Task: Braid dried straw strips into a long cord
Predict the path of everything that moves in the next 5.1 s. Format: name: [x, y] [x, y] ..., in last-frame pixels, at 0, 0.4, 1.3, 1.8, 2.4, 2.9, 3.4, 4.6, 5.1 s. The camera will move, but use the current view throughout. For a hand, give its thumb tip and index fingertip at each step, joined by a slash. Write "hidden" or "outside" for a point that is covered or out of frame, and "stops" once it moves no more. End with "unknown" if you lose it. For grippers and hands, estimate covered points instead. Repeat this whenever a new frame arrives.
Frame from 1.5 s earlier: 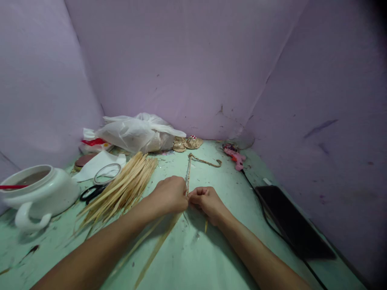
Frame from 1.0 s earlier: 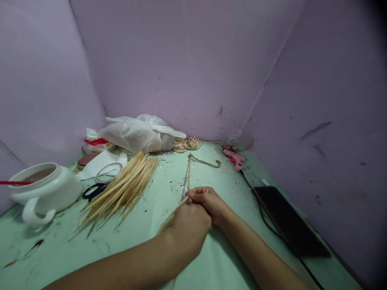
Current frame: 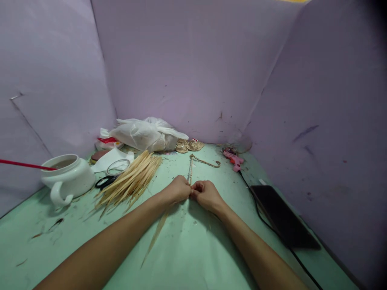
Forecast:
right hand: [191, 193]/[190, 195] [192, 193]/[190, 197] [190, 209]/[185, 199] [191, 183]/[191, 190] [189, 191]/[187, 199] [190, 193]/[188, 197] [189, 191]/[191, 195] [192, 205]/[191, 206] [187, 194]/[192, 204]

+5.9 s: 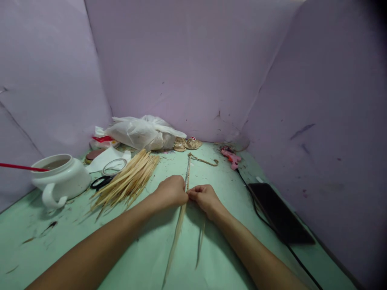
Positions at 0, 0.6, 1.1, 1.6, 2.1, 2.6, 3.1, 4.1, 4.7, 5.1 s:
left hand: [184, 197]/[182, 198] [191, 197]/[190, 199] [189, 196]/[189, 200] [188, 199]/[187, 202] [187, 199]/[187, 200] [189, 196]/[187, 200] [184, 199]/[182, 203] [184, 198]/[183, 199] [193, 205]/[190, 206] [194, 190]/[193, 194]
right hand: [188, 194]/[188, 198] [188, 193]/[189, 195] [190, 197]/[189, 200] [197, 205]/[195, 205] [185, 204]/[187, 206] [190, 194]/[188, 202] [189, 198]/[188, 204] [187, 194]/[188, 200] [188, 196]/[187, 198] [188, 192]/[190, 198]

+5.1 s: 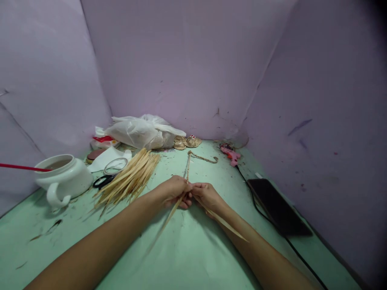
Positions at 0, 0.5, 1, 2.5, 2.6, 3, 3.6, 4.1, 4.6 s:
left hand: [194, 187]/[193, 191] [189, 195]/[187, 200] [190, 200]/[187, 196] unknown
right hand: [188, 189]/[190, 195] [193, 193]/[190, 197] [194, 201]/[195, 204] [190, 195]/[187, 196] [190, 193]/[187, 195] [188, 193]/[190, 195] [193, 197]/[191, 201] [188, 189]/[192, 191] [191, 186]/[191, 186]

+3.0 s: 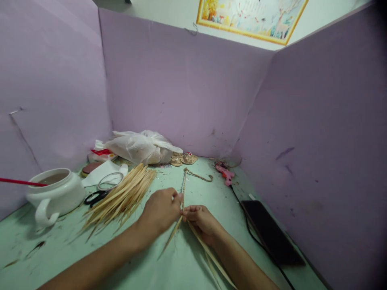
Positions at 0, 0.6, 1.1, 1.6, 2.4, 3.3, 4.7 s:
left hand: [183, 199]/[180, 205] [182, 220]/[181, 225] [183, 210]/[176, 211] [185, 208]/[178, 210] [185, 211]/[180, 215] [173, 199]/[170, 204] [182, 223]/[183, 223]
right hand: [183, 215]/[184, 217] [187, 219]/[186, 223] [183, 210]/[187, 212] [186, 207]/[186, 207] [185, 211]/[185, 215] [182, 216]/[185, 222] unknown

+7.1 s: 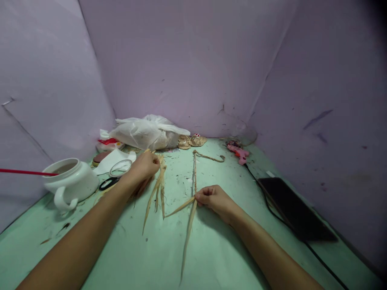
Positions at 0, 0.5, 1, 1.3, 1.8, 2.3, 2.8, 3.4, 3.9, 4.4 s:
single dried straw strip: [163, 190] [156, 186] [156, 186] [154, 194] [170, 209] [156, 223] [180, 210] [179, 221] [178, 231] [171, 215]
left hand: [157, 170]/[157, 171] [150, 166]/[150, 168] [145, 159]/[145, 158] [161, 174]/[159, 174] [177, 199]/[176, 200] [193, 208]/[190, 207] [186, 195]/[189, 198] [188, 200]/[188, 203] [194, 198]/[194, 196] [193, 200]/[191, 202]

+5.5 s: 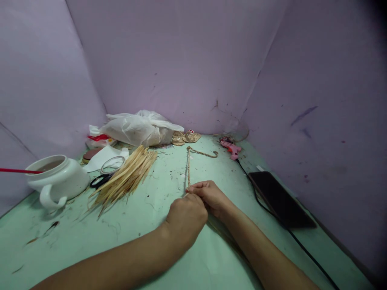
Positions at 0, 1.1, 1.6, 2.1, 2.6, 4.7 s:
single dried straw strip: hidden [211, 218] [214, 221] [215, 225] hidden hidden
left hand: [191, 209]/[195, 204] [191, 191]/[190, 196] [196, 190]/[192, 195] [195, 194]/[191, 197] [192, 198]/[189, 197] [189, 193]/[191, 195]
right hand: [188, 191]/[188, 193] [189, 192]/[191, 197] [195, 198]/[189, 195] [195, 200]/[190, 196] [196, 197]/[191, 198] [188, 195]/[190, 198]

